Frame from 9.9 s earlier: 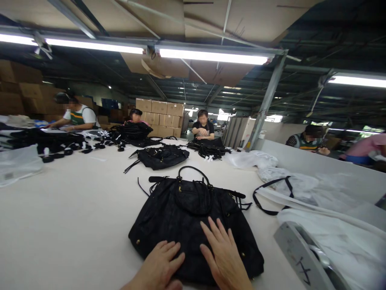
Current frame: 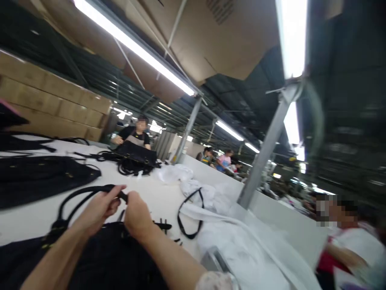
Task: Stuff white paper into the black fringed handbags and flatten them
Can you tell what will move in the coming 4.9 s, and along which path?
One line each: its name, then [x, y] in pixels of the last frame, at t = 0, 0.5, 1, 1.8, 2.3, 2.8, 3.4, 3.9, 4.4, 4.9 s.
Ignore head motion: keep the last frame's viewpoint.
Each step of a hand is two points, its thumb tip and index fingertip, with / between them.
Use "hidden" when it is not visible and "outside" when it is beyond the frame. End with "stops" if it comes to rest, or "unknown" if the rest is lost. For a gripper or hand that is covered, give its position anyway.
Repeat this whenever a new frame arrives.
black fringed handbag: [96, 262] [128, 261] [112, 276] outside outside outside outside outside outside outside
white paper strip: hidden hidden hidden hidden hidden [170, 191] [109, 289] [125, 283] [137, 278] [123, 264]
right hand: [130, 209]/[127, 203] [241, 248]/[235, 250] [231, 258]/[229, 264] outside [173, 212]/[170, 209] [161, 204]/[157, 210] [89, 274]/[97, 274] unknown

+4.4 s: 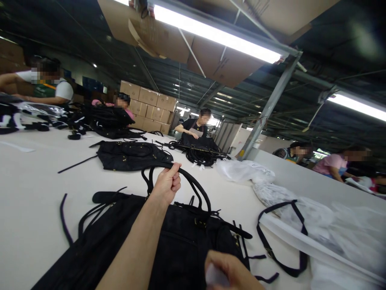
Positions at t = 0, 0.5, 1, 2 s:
white paper strip: [216, 276] [195, 246] [204, 244] [223, 239]
right hand: outside/[210, 285] [200, 242]/[196, 250] [245, 218]/[243, 222] [230, 240]/[223, 243]

